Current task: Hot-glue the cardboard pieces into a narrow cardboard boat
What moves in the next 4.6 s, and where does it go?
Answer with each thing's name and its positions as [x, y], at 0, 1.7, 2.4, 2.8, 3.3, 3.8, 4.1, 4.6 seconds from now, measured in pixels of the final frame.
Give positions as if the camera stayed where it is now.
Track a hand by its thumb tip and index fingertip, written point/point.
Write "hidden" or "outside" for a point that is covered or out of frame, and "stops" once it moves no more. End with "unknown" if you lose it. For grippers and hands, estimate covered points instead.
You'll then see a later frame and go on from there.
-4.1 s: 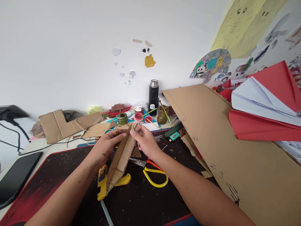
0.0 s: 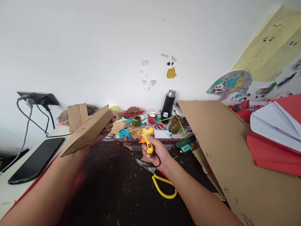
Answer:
narrow cardboard boat hull: [89, 131] [117, 139] [118, 150] stops
yellow hot glue gun: [148, 137] [156, 131] stops
left hand: [111, 117]/[111, 117] [123, 128]/[124, 124] [131, 133]/[132, 131] [131, 134]/[131, 134] stops
right hand: [146, 134]/[145, 142] [154, 129]/[150, 136] [149, 133]/[149, 142] stops

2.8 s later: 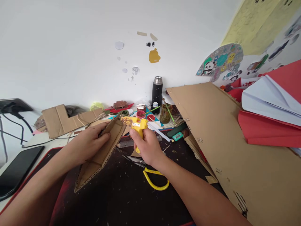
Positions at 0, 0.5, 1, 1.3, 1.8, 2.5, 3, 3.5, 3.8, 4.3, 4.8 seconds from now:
yellow hot glue gun: [137, 126] [138, 126] [138, 126] [137, 126] [139, 126] [139, 125] [140, 125] [141, 124] stops
right hand: [130, 128]/[134, 138] [130, 128]/[134, 140] [130, 128]/[134, 140] [129, 129]/[133, 140] [130, 128]/[134, 139] [131, 128]/[135, 140] [133, 127]/[136, 139] [133, 126]/[137, 140] stops

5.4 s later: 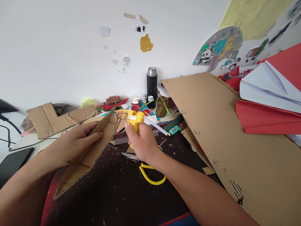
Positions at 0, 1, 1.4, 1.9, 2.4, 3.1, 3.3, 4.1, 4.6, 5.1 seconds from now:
right hand: [124, 121]/[129, 136] [121, 126]/[127, 139] [121, 127]/[127, 140] [120, 127]/[127, 140] [121, 125]/[128, 140] [123, 123]/[129, 136] [124, 122]/[130, 136] [126, 120]/[131, 135] stops

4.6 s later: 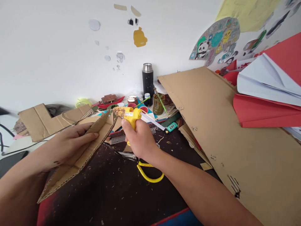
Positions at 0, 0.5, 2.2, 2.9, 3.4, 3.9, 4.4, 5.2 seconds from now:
narrow cardboard boat hull: [80, 155] [79, 156] [83, 146] [95, 163] [94, 164] [97, 166] [97, 169] [99, 171]
yellow hot glue gun: [131, 116] [131, 115] [106, 173] stops
small cardboard piece: hidden hidden [103, 141] [121, 125] [120, 124] [123, 123] stops
left hand: [101, 130]/[103, 125] [101, 132]/[104, 126] [91, 124]/[96, 113] [109, 135]/[112, 123] [109, 131]/[109, 126] [112, 133]/[111, 129] [113, 133]/[111, 131] [115, 133]/[119, 126]
right hand: [121, 118]/[127, 132] [121, 118]/[127, 132] [106, 139]/[112, 143] [121, 128]/[124, 130] [117, 130]/[121, 133] [120, 130]/[124, 133] stops

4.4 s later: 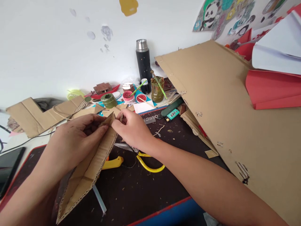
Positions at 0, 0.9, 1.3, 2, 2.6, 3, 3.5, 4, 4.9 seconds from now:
narrow cardboard boat hull: [90, 163] [93, 166] [96, 168] [95, 168] [99, 168] [102, 169] [104, 169] [105, 168] [103, 165]
left hand: [106, 125]/[105, 123] [107, 124]/[112, 116] [109, 125]/[113, 120] [111, 124]/[111, 114] [111, 125]/[111, 120] [113, 126]/[112, 123] [113, 126]/[115, 123] [113, 126]/[116, 124] [115, 124]/[117, 122]

